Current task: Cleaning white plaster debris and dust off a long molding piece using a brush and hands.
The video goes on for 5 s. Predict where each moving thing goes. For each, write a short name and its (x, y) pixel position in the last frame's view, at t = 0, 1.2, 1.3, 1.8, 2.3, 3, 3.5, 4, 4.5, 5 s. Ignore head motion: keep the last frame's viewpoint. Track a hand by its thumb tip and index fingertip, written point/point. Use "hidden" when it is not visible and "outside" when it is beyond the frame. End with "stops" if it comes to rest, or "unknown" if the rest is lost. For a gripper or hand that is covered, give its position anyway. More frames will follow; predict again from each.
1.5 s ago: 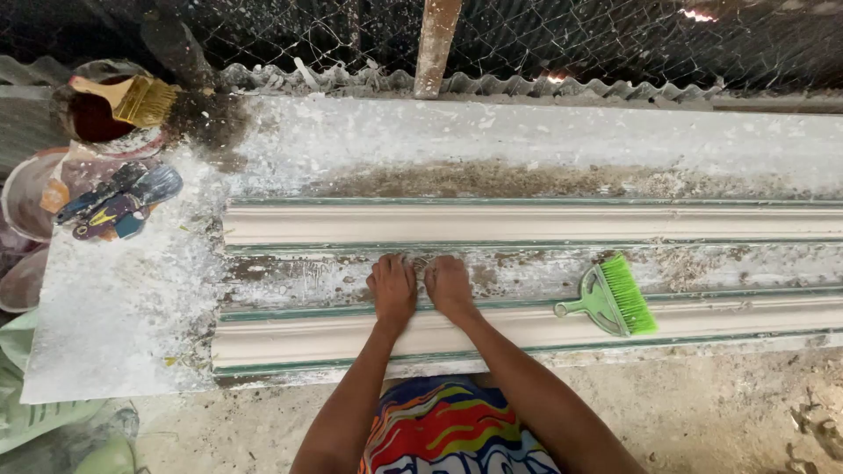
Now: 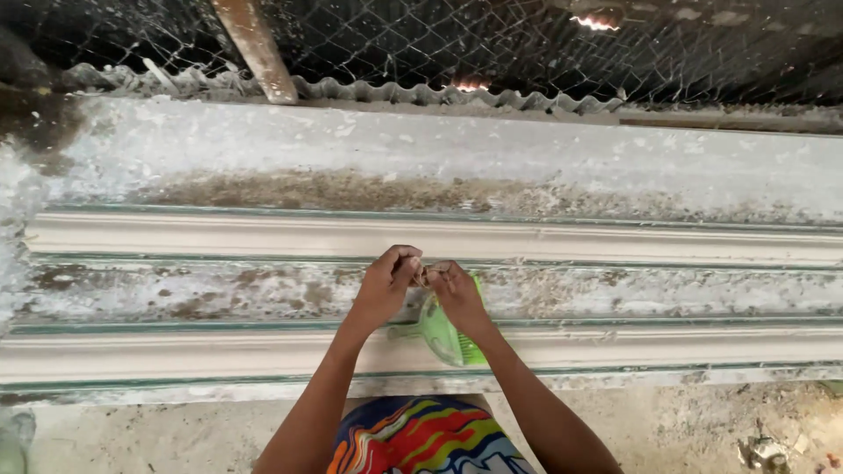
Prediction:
green hand brush: (450, 329) (450, 329) (450, 329) (450, 329) (450, 329) (450, 329) (450, 329) (450, 329) (450, 329) (463, 318)
small yellow string loop: (423, 274) (573, 252) (576, 248) (568, 256) outside outside outside outside hidden hidden
left hand: (412, 261)/(419, 255) (588, 245)/(586, 238) (583, 245)/(581, 236) (588, 238)/(588, 219) outside outside outside (699, 39)/outside (415, 322)/(396, 302) (427, 348)/(408, 331)
right hand: (433, 276)/(431, 276) (567, 253)/(559, 253) (582, 249)/(571, 247) (578, 256)/(578, 238) outside outside outside outside (528, 292)/(523, 283) (486, 323)/(495, 295)

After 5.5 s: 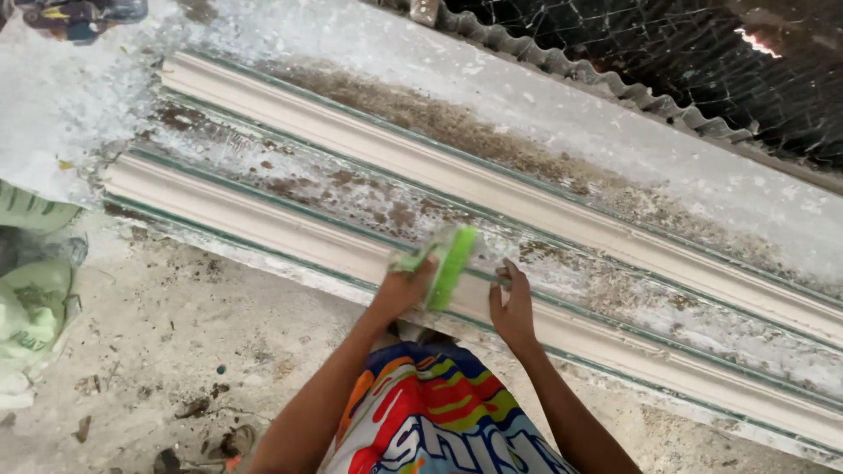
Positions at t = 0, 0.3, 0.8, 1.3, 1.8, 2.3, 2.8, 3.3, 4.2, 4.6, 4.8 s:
green hand brush: (443, 265) (270, 146) (521, 248) (295, 146) (619, 285) (576, 262) (519, 251) (545, 256) (659, 346) (467, 335) (609, 386)
left hand: (432, 260)/(435, 264) (254, 143)/(242, 128) (503, 264)/(512, 220) (317, 150)/(302, 121) (648, 314)/(677, 273) (646, 278)/(625, 251) (552, 258)/(545, 255) (593, 263)/(573, 254) (715, 357)/(690, 312) (514, 359)/(491, 335) (674, 431)/(674, 417)
right hand: (493, 284)/(507, 260) (479, 276)/(490, 257) (476, 284)/(493, 259) (546, 313)/(554, 292) (646, 327)/(667, 307) (696, 326)/(707, 304) (711, 326)/(715, 303) (719, 325)/(721, 301) (744, 336)/(738, 311) (770, 438)/(786, 430) (730, 442)/(711, 440)

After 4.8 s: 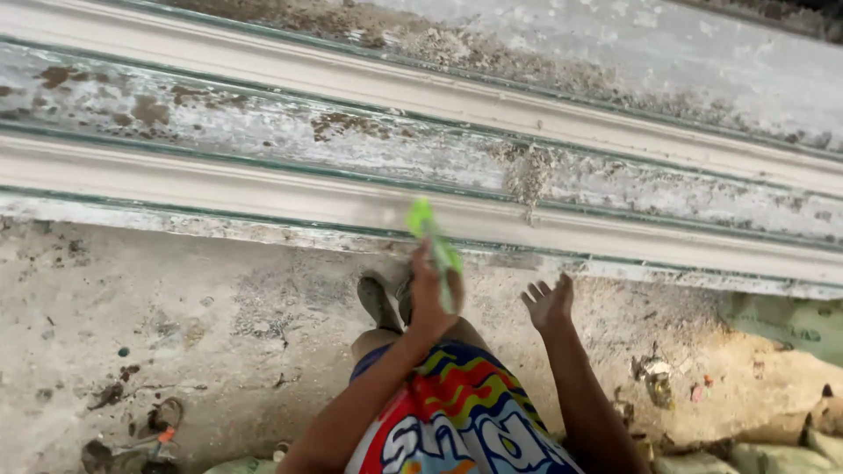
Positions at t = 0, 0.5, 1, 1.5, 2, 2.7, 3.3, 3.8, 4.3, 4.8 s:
green hand brush: (436, 250) (281, 209) (546, 274) (528, 263) (505, 248) (470, 227) (442, 172) (559, 199) (542, 156) (342, 114)
left hand: (455, 268)/(443, 252) (277, 218)/(226, 198) (545, 290)/(548, 279) (526, 275)/(513, 262) (510, 258)/(468, 245) (475, 227)/(434, 224) (439, 175)/(389, 154) (549, 189)/(542, 156) (539, 170)/(514, 133) (339, 112)/(304, 93)
right hand: (564, 275)/(558, 280) (556, 281)/(539, 276) (577, 256)/(537, 265) (640, 257)/(600, 273) (657, 256)/(624, 263) (640, 260)/(622, 257) (631, 249)/(625, 247) (593, 190)/(588, 179) (562, 167)/(567, 146) (557, 166)/(567, 147)

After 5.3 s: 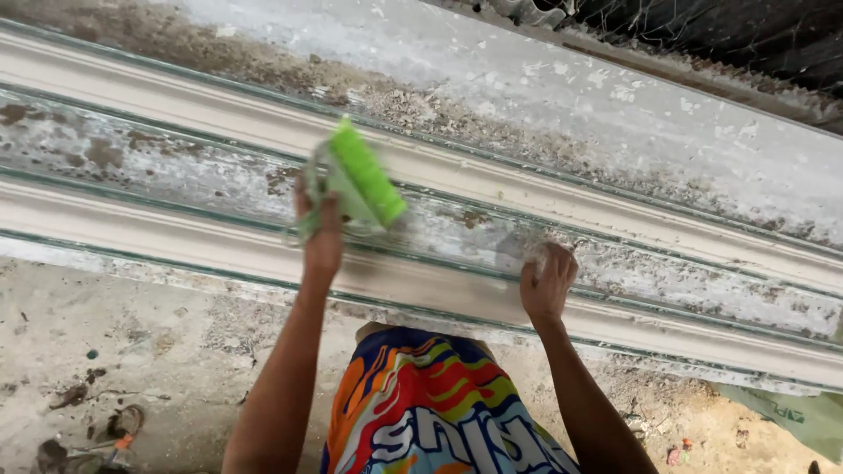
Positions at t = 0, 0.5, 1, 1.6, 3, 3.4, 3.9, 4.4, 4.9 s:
green hand brush: (350, 182) (267, 179) (270, 175) (197, 171) (450, 175) (306, 105) (278, 54) (423, 56) (573, 83)
left hand: (330, 191)/(305, 172) (249, 199)/(244, 187) (252, 197)/(253, 189) (175, 185)/(126, 179) (433, 165)/(415, 133) (289, 87)/(286, 82) (284, 47)/(281, 37) (416, 40)/(389, 3) (560, 100)/(561, 46)
right hand: (533, 260)/(542, 245) (380, 177)/(386, 173) (339, 171)/(347, 167) (430, 168)/(425, 169) (513, 159)/(518, 140) (512, 158)/(519, 145) (513, 159)/(521, 146) (513, 156)/(525, 139) (505, 157)/(524, 142)

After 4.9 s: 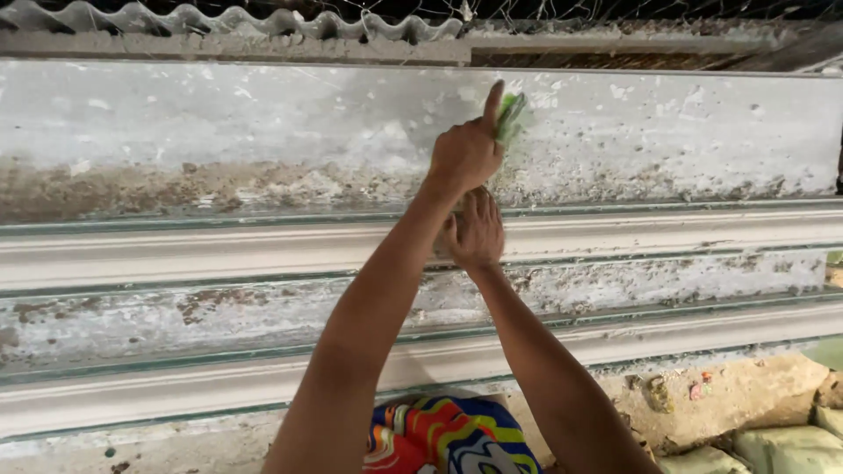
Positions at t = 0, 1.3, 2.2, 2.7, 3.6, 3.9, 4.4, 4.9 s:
green hand brush: (508, 118) (609, 196) (639, 137) (473, 239) (613, 298) (283, 264) (571, 310) (450, 326)
left hand: (498, 138)/(486, 79) (603, 209)/(592, 159) (641, 154)/(634, 108) (474, 241)/(436, 231) (602, 298)/(602, 271) (286, 274)/(234, 268) (561, 312)/(534, 285) (445, 332)/(419, 322)
right hand: (448, 212)/(468, 186) (602, 212)/(612, 186) (612, 205)/(626, 184) (612, 206)/(617, 182) (599, 289)/(596, 281) (601, 304)/(607, 275) (607, 306)/(606, 277) (607, 307)/(609, 281)

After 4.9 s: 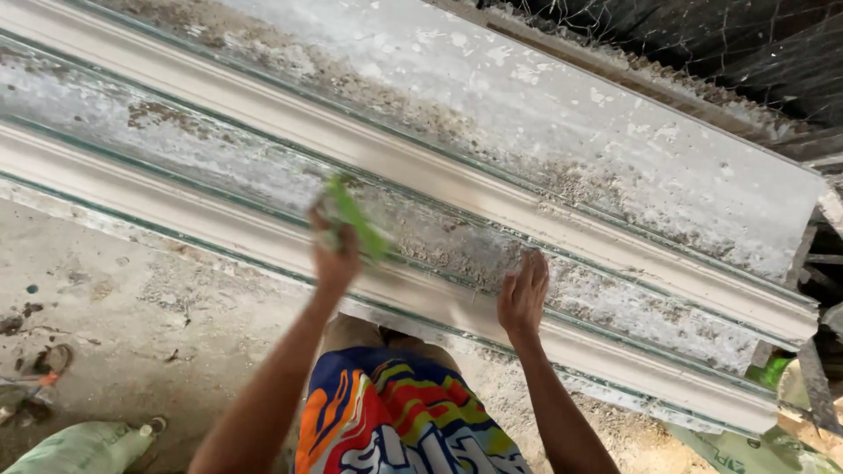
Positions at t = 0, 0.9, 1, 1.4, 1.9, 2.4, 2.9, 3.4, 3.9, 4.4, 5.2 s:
green hand brush: (353, 220) (250, 169) (250, 168) (238, 174) (210, 173) (384, 184) (557, 296) (453, 311) (397, 325) (564, 402) (530, 366)
left hand: (346, 223)/(324, 200) (217, 184)/(233, 185) (219, 185)/(238, 193) (211, 191)/(226, 184) (197, 160)/(188, 149) (377, 177)/(363, 134) (562, 292)/(559, 253) (441, 302)/(428, 282) (386, 339)/(352, 313) (556, 406)/(552, 377) (516, 383)/(489, 342)
right hand: (511, 271)/(523, 251) (325, 209)/(326, 193) (329, 210)/(330, 198) (341, 193)/(346, 186) (516, 316)/(513, 312) (559, 351)/(563, 349) (559, 352)/(528, 354) (592, 393)/(562, 389) (615, 406)/(587, 394) (600, 378)/(565, 371) (634, 409)/(615, 394)

